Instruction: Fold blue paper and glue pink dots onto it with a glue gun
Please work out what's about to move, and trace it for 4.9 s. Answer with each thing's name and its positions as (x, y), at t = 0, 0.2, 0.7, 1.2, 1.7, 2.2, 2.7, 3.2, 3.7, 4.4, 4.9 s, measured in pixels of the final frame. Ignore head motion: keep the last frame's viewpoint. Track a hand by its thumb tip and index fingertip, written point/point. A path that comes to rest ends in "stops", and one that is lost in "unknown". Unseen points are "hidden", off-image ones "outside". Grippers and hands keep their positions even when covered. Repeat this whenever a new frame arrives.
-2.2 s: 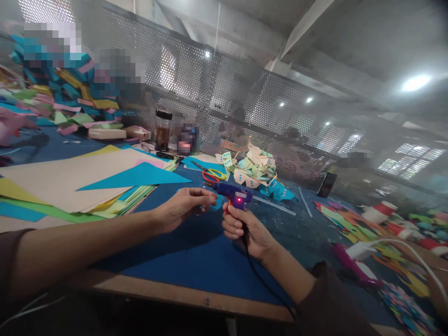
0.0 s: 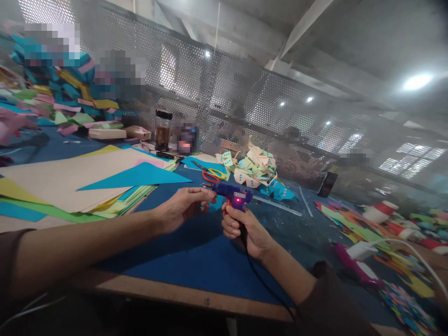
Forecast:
left hand: (217, 196)/(215, 198) (217, 197)/(214, 199) (217, 198)/(211, 199) (216, 199)/(212, 200) (214, 199)/(214, 198) (214, 197)/(213, 199) (216, 198)/(213, 199) (216, 198)/(213, 199) (213, 199)/(211, 203) (220, 205)/(214, 213) (224, 237)/(214, 238)

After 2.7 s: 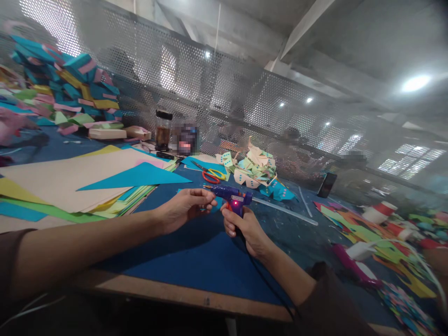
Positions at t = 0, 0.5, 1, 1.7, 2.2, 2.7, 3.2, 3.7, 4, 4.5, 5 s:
left hand: (217, 199)/(213, 200) (216, 198)/(213, 200) (213, 199)/(211, 203) (220, 205)/(214, 213) (224, 237)/(214, 238) (225, 212)/(216, 222) (220, 205)/(215, 209) (220, 205)/(217, 207) (221, 205)/(220, 205) (219, 205)/(215, 208) (219, 204)/(218, 203)
right hand: (223, 209)/(222, 211) (220, 211)/(220, 214) (223, 209)/(222, 211) (230, 204)/(228, 208) (231, 204)/(229, 207) (229, 206)/(227, 208) (221, 212)/(221, 214) (220, 214)/(220, 218) (220, 213)/(220, 218) (224, 210)/(223, 211) (224, 211)/(223, 214)

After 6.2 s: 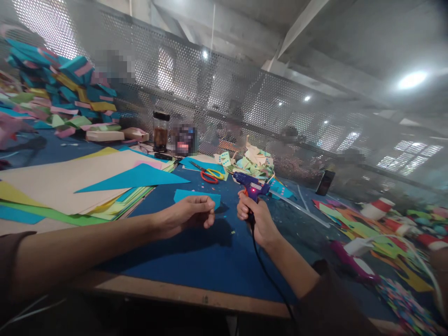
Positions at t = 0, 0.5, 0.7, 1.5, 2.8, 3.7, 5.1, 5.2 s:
blue hot glue gun: (252, 186) (252, 186) (251, 187) (266, 182) (255, 185) (232, 205) (224, 213) (224, 213)
left hand: (220, 205)/(211, 214) (219, 208)/(215, 215) (219, 205)/(208, 217) (216, 202)/(207, 213) (219, 217)/(225, 211) (212, 194)/(210, 198) (209, 196)/(206, 201) (209, 197)/(207, 201)
right hand: (240, 193)/(240, 197) (239, 193)/(239, 198) (239, 195)/(238, 198) (254, 186)/(254, 191) (241, 194)/(240, 196) (229, 215)/(230, 208) stops

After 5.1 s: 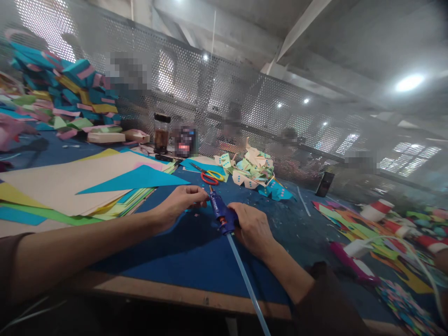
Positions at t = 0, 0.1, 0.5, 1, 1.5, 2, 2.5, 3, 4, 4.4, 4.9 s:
blue hot glue gun: (224, 215) (224, 215) (230, 209) (228, 210) (224, 214) (230, 208) (227, 211) stops

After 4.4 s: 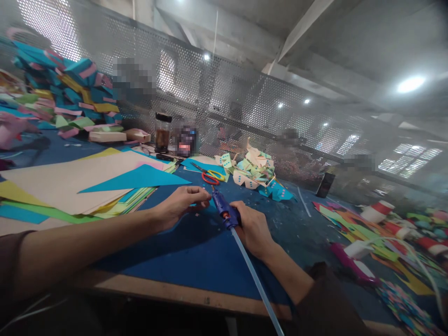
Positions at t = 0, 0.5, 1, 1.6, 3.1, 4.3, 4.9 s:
blue hot glue gun: (226, 212) (226, 212) (226, 212) (225, 212) (232, 206) (239, 197) (236, 203)
right hand: (233, 220)/(229, 209) (234, 220)/(229, 208) (234, 221)/(228, 209) (231, 220)/(228, 210) (236, 216)/(232, 205) (227, 208)/(228, 208) (226, 212)/(226, 211)

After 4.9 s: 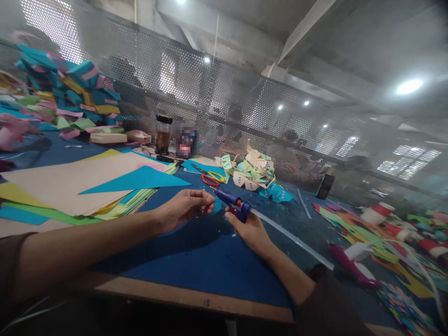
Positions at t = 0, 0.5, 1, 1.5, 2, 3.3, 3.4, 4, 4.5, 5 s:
blue hot glue gun: (236, 204) (228, 210) (225, 213) (226, 213) (228, 210) (243, 198) (244, 197) (246, 195) (244, 195) (238, 200)
left hand: (216, 201)/(212, 203) (216, 200)/(209, 207) (205, 205)/(203, 210) (216, 205)/(214, 210) (218, 206)/(209, 210) (222, 207)/(209, 216) (222, 204)/(206, 219) (225, 226)/(209, 231) (219, 215)/(215, 211) (219, 209)/(220, 204)
right hand: (226, 213)/(226, 212) (236, 219)/(231, 208) (240, 212)/(232, 206) (241, 212)/(233, 206) (239, 216)/(234, 206) (232, 206)/(232, 206) (232, 206)/(233, 206) (233, 206)/(234, 205) (233, 207)/(232, 207) (227, 216)/(226, 215)

